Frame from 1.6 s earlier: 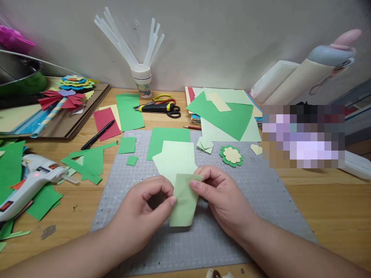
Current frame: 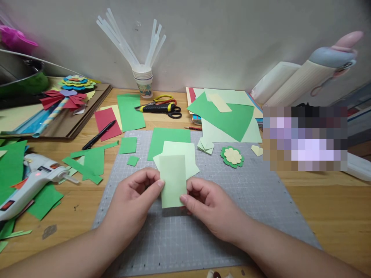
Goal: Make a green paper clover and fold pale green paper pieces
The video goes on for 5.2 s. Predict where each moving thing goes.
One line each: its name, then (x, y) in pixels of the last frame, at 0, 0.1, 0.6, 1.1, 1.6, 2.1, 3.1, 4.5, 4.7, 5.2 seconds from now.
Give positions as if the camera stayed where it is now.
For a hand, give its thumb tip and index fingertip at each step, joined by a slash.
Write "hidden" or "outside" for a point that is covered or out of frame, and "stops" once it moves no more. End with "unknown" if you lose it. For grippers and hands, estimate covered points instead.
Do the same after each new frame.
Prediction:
pale green folded paper: (173, 181) (172, 181) (174, 183) (172, 180) (172, 177) (177, 182) (190, 201) (178, 197) stops
left hand: (164, 180)/(161, 187) (163, 178)/(160, 185) (166, 179)/(163, 187) (164, 178)/(161, 185) (167, 179)/(167, 186) (177, 199)/(162, 211) (174, 209)/(184, 215) (168, 207)/(159, 217) (168, 207)/(159, 218) (165, 210)/(154, 211)
right hand: (179, 196)/(190, 204) (179, 197)/(190, 207) (179, 204)/(190, 213) (179, 196)/(187, 204) (180, 195)/(191, 210) (178, 211)/(173, 188) (192, 186)/(182, 174) (193, 198)/(197, 203) stops

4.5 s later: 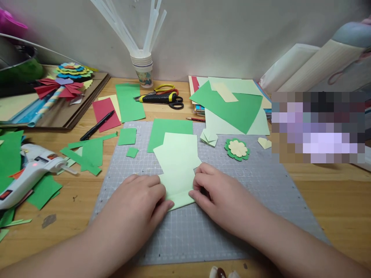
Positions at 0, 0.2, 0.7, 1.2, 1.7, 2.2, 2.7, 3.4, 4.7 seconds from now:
pale green folded paper: (179, 190) (179, 190) (177, 190) (176, 187) (176, 187) (177, 188) (177, 189) (177, 190) (169, 192)
left hand: (169, 199)/(159, 210) (169, 200)/(159, 210) (165, 203)/(154, 203) (159, 211)/(177, 205) (153, 238)/(180, 203) (153, 236)/(179, 202) (159, 232)/(180, 203) (161, 234)/(158, 237) (167, 177)/(175, 172)
right hand: (194, 191)/(199, 196) (195, 190)/(198, 197) (196, 191)/(198, 197) (199, 190)/(201, 196) (199, 188)/(202, 195) (189, 223)/(183, 213) (211, 222)/(198, 208) (213, 221)/(207, 224) (188, 206)/(165, 198)

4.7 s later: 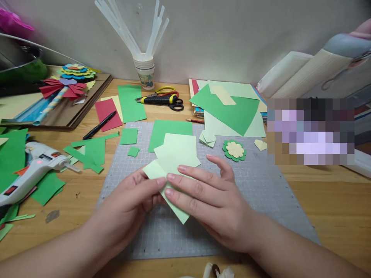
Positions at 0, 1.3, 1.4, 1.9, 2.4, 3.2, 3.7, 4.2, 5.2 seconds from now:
pale green folded paper: (169, 188) (180, 190) (180, 190) (178, 185) stops
left hand: (168, 174)/(176, 170) (156, 224)/(166, 230) (157, 219)/(174, 208) (155, 222)/(174, 210) (158, 226)/(181, 204) (158, 232)/(181, 205) (160, 231)/(180, 206) (161, 231)/(182, 205) (156, 231)/(181, 203)

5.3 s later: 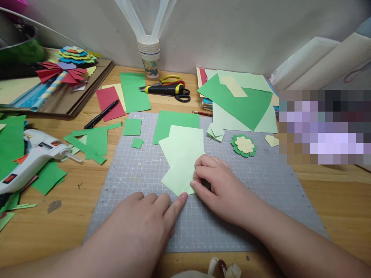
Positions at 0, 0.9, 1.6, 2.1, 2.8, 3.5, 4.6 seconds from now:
pale green folded paper: (182, 178) (182, 178) (183, 177) (188, 179) (187, 180) (189, 180) (189, 174)
left hand: (160, 227)/(185, 198) (159, 233)/(182, 200) (177, 222)/(183, 209) (182, 225)/(183, 211) (180, 223)/(185, 209) (176, 208)/(176, 210) (174, 181)/(180, 189)
right hand: (195, 180)/(200, 189) (195, 180)/(200, 190) (195, 181)/(200, 189) (192, 212)/(190, 215) (201, 208)/(194, 199) (208, 196)/(210, 212) (207, 172)/(204, 167)

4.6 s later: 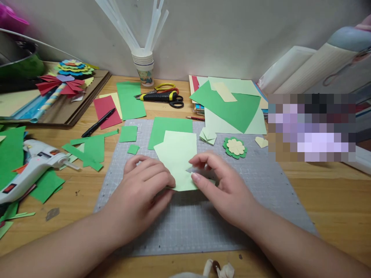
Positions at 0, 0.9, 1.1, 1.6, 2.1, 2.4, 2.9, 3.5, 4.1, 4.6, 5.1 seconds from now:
pale green folded paper: (181, 177) (180, 178) (180, 185) (173, 185) stops
left hand: (167, 185)/(172, 192) (175, 199)/(187, 195) (179, 203)/(185, 202) (176, 211)/(179, 212) (174, 206)/(171, 215) (172, 192)/(167, 200) (172, 190)/(166, 195) (172, 190)/(165, 196) (171, 189)/(165, 196) (170, 192)/(157, 198) (171, 192)/(157, 197)
right hand: (197, 174)/(194, 170) (184, 183)/(193, 197) (186, 189)/(198, 201) (192, 202)/(183, 208) (196, 204)/(188, 214) (198, 204)/(185, 212) (197, 205)/(182, 208) (199, 214)/(182, 212) (192, 224)/(177, 204) stops

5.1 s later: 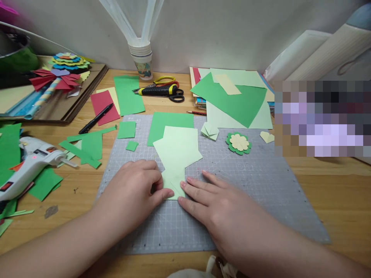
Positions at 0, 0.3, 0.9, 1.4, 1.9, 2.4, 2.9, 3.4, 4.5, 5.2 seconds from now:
pale green folded paper: (173, 184) (172, 184) (172, 182) (174, 184) (174, 184) (175, 183) (172, 182) (174, 185) (188, 184) (181, 186)
left hand: (171, 190)/(157, 195) (170, 191)/(160, 187) (167, 185)/(160, 184) (172, 190)/(159, 185) (172, 191)/(159, 187) (175, 191)/(176, 194) (172, 189)/(173, 173) (172, 187)/(182, 177) (175, 181)/(172, 187) (170, 193)/(168, 204)
right hand: (193, 222)/(176, 201) (188, 226)/(176, 200) (178, 218)/(165, 205) (198, 221)/(185, 207) (197, 188)/(181, 176) (188, 185)/(185, 180) (195, 169)/(198, 157) (188, 187)/(179, 171) (187, 188)/(188, 193) (188, 194)/(188, 200)

